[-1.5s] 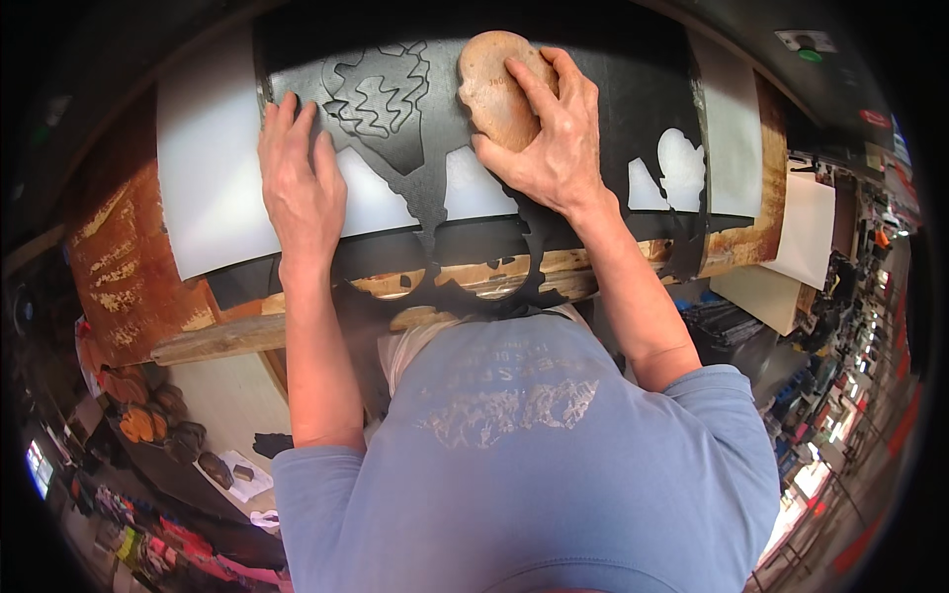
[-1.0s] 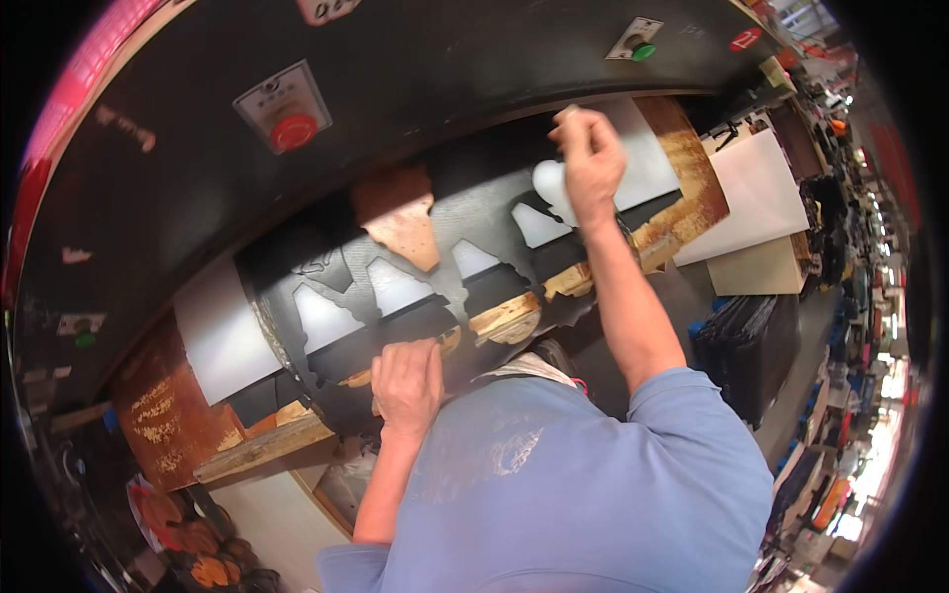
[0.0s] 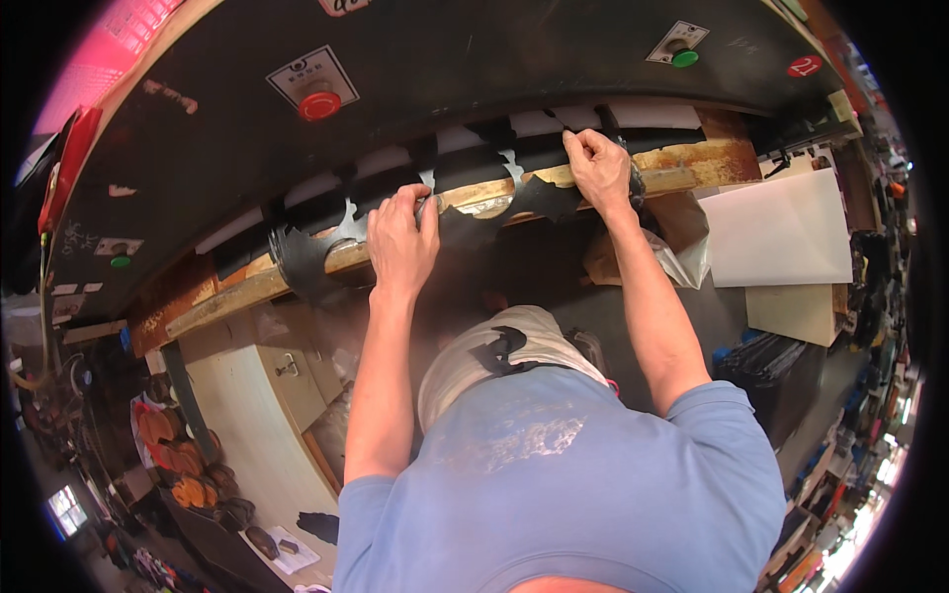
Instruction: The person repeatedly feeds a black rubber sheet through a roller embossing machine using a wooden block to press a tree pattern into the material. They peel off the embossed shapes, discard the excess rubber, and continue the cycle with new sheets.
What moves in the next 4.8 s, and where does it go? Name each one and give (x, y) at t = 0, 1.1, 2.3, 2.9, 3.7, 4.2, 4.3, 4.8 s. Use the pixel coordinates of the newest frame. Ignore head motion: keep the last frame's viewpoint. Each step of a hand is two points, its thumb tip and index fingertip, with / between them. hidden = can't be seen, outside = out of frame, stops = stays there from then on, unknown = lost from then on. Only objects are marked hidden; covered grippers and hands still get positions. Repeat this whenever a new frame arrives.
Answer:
wooden die block: hidden (413, 100) (496, 89) (479, 103) (479, 103) (479, 103) (479, 103) (486, 85)
black rubber sheet: (452, 178) (443, 138) (449, 131) (449, 142) (467, 174) (467, 181) (442, 174) (448, 132)
sliding wooden tray with white cutting board: (445, 185) (433, 155) (433, 155) (459, 171) (480, 183) (475, 195) (450, 188) (452, 160)
left hand: (429, 203)/(423, 193) (369, 130)/(365, 108) (365, 124)/(364, 106) (473, 216)/(472, 208) (500, 190)/(492, 185) (505, 206)/(495, 212) (493, 208)/(484, 214) (534, 179)/(532, 201)
right hand: (566, 134)/(574, 150) (409, 138)/(407, 84) (480, 106)/(495, 67) (577, 54)/(582, 48) (614, 148)/(618, 146) (610, 155)/(614, 160) (584, 142)/(590, 146) (470, 114)/(492, 60)

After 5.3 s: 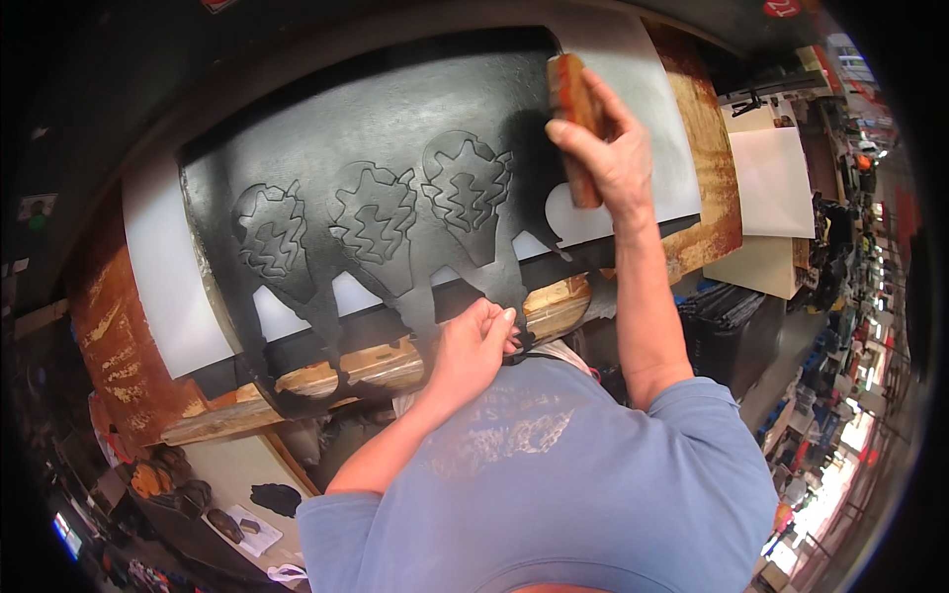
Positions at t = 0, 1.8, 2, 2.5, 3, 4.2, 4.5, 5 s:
wooden die block: (572, 127) (532, 113) (532, 113) (532, 113) (532, 113) (561, 99) (509, 62) (405, 110)
black rubber sheet: (400, 200) (427, 193) (428, 210) (430, 218) (429, 211) (398, 202) stops
sliding wooden tray with white cutting board: (408, 237) (438, 238) (447, 245) (453, 238) (435, 239) (396, 233) stops
left hand: (516, 313)/(507, 327) (470, 302)/(463, 312) (468, 295)/(458, 307) (467, 289)/(450, 303) (483, 292)/(462, 308) (383, 234)/(364, 202) (327, 184)/(306, 157) (348, 144)/(334, 114)
right hand: (551, 131)/(578, 80) (694, 53)/(688, 61) (690, 82)/(685, 87) (606, 189)/(603, 194) (622, 195)/(618, 204) (559, 117)/(564, 63) (512, 108)/(506, 38) (467, 151)/(460, 80)

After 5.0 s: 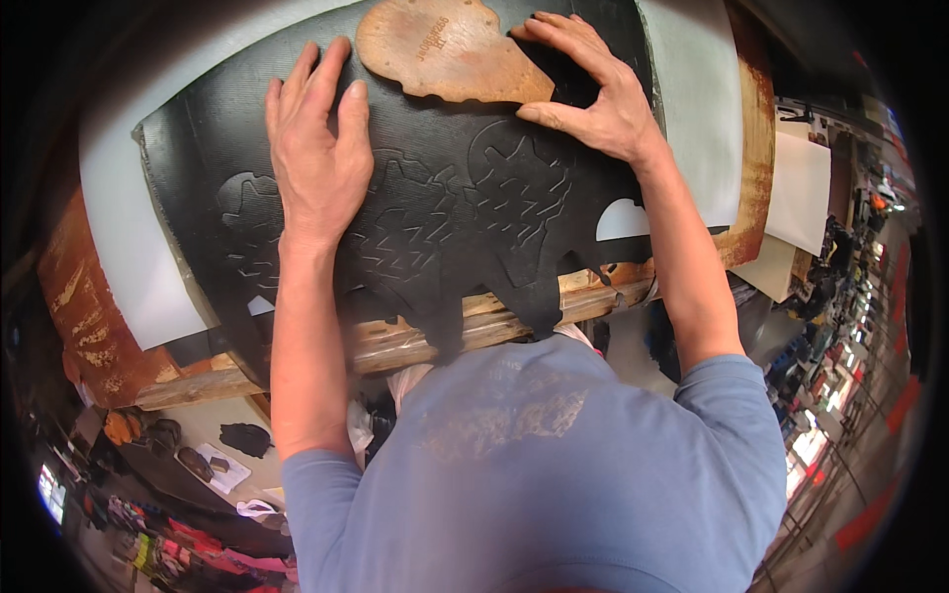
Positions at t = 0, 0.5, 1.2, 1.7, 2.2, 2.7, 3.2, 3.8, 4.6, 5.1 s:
wooden die block: (445, 52) (443, 54) (442, 52) (468, 73) (468, 73) (468, 73) (468, 73) outside (285, 76) (287, 75)
black rubber sheet: (423, 163) (423, 163) (423, 163) (415, 163) (416, 180) (415, 167) (399, 157) (398, 140) stops
sliding wooden tray with white cutting board: (415, 193) (415, 193) (415, 193) (425, 185) (425, 208) (418, 205) (386, 186) (374, 165) stops
left hand: (362, 87)/(347, 46) (337, 88)/(338, 58) (355, 245)/(359, 213) (454, 295)/(461, 289) (464, 288)/(468, 287) (506, 287)/(504, 283) (522, 315)/(517, 291) (258, 175)/(226, 147) (233, 174)/(204, 152) (227, 151)/(212, 113)
right hand: (517, 114)/(523, 24) (511, 117)/(505, 41) (513, 97)/(522, 48) (751, 102)/(751, 99) (672, 192)/(662, 195) (661, 189)/(650, 195) (529, 134)/(547, 68) (520, 56)/outside (326, 124)/(294, 46) (366, 112)/(339, 40)

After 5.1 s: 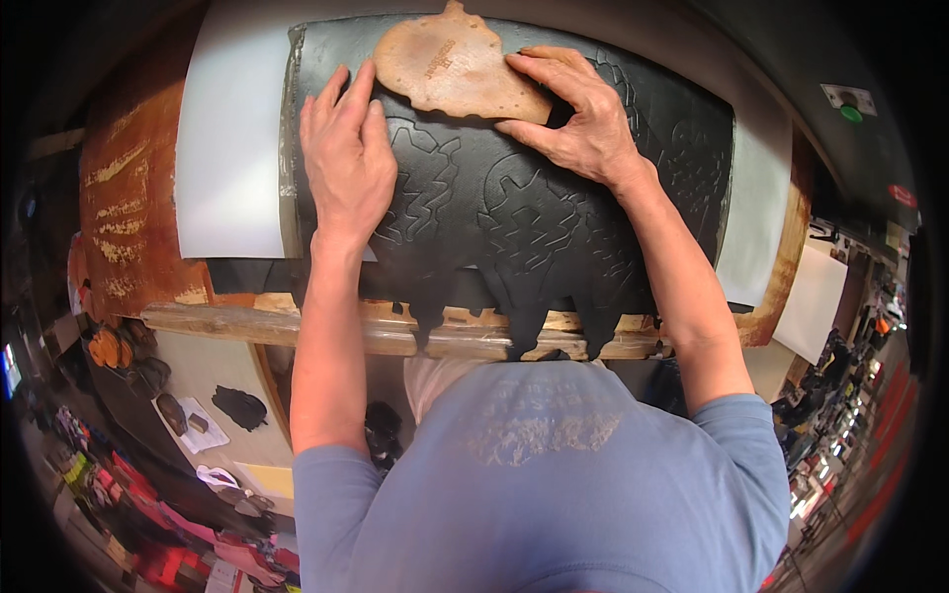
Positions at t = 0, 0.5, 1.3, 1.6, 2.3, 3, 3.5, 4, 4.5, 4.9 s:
wooden die block: (454, 67) (445, 68) hidden hidden hidden (431, 70) (620, 65) (680, 141) (714, 200) (714, 200)
black rubber sheet: (497, 170) (497, 170) (512, 180) (509, 195) (501, 193) (486, 174) (483, 169) (480, 192) (493, 199) (479, 186)
stack of black rubber cutouts: hidden hidden hidden hidden hidden hidden hidden (402, 188) (393, 165) (407, 169)
sliding wooden tray with white cutting board: (460, 185) (460, 185) (498, 212) (499, 216) (479, 214) (427, 201) stops
left hand: (375, 106)/(371, 66) (321, 113)/(308, 77) (477, 288)/(473, 297) (478, 275)/(468, 282) (505, 282)/(489, 296) (352, 201)/(322, 184) (289, 178)/(270, 172) (308, 208)/(316, 191) (327, 210)/(347, 184) (353, 198)/(355, 176)
right hand: (505, 128)/(508, 59) (591, 139)/(599, 110) (839, 203)/(826, 203) (699, 255)/(692, 259) (698, 255)/(691, 263) (445, 114)/(452, 31) (608, 120)/(631, 57) (653, 180)/(682, 147) (397, 208)/(411, 158) (423, 188)/(425, 181)

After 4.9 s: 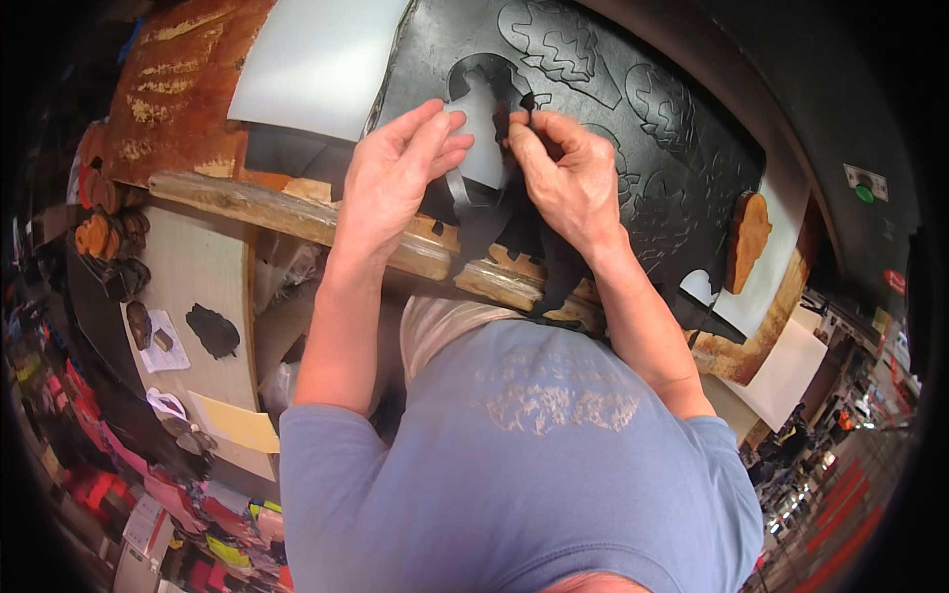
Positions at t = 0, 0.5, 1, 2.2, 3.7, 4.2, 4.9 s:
stack of black rubber cutouts: (497, 111) (486, 128) (486, 120) (454, 98) (570, 143) (651, 146) (591, 167)
left hand: (448, 111)/(444, 100) (488, 101)/(495, 94) (480, 85)/(490, 83) (433, 74)/(464, 59) (589, 134)/(593, 157) (601, 187)/(585, 184) (526, 143)/(519, 133)
right hand: (513, 128)/(513, 126) (566, 73)/(556, 71) (577, 73)/(563, 66) (578, 71)/(563, 65) (551, 226)/(588, 123) (676, 169)/(672, 147) (602, 213)/(619, 174)

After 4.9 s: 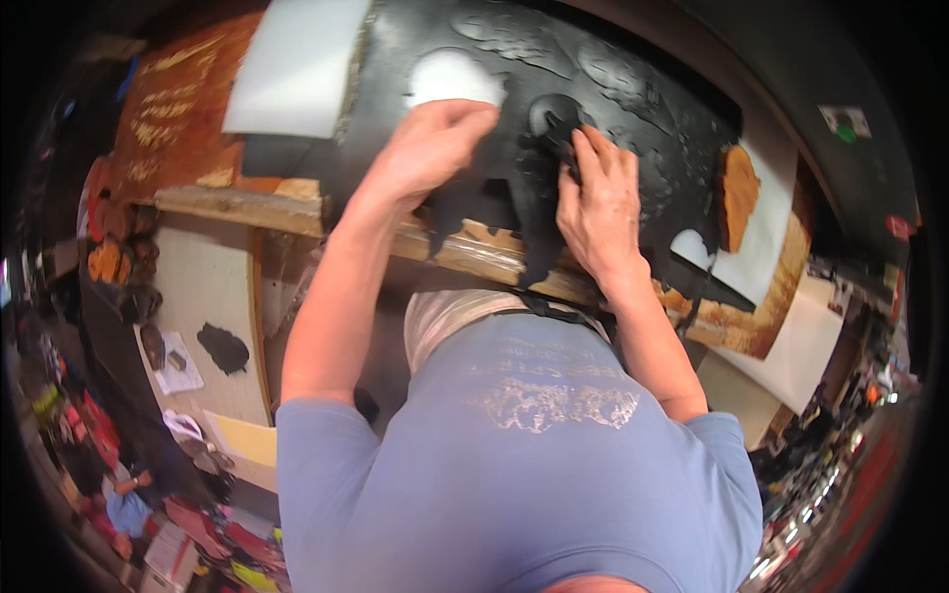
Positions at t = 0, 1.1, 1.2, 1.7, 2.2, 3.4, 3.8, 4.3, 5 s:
stack of black rubber cutouts: (558, 136) (574, 144) (565, 148) (561, 150) (578, 145) (637, 174) (660, 184) (697, 99) (496, 23)
left hand: (494, 115)/(490, 114) (587, 178)/(556, 152) (601, 170)/(574, 164) (567, 140)/(564, 135) (581, 125)/(584, 118) (580, 148)/(586, 163) (610, 148)/(617, 160) (423, 85)/(436, 86) (433, 44)/(467, 54)
right hand: (572, 172)/(582, 135) (607, 169)/(607, 141) (598, 171)/(597, 145) (657, 162)/(655, 160) (648, 211)/(675, 165) (613, 199)/(660, 168) (655, 208)/(674, 182) (688, 125)/(689, 118) (514, 43)/(513, 1)

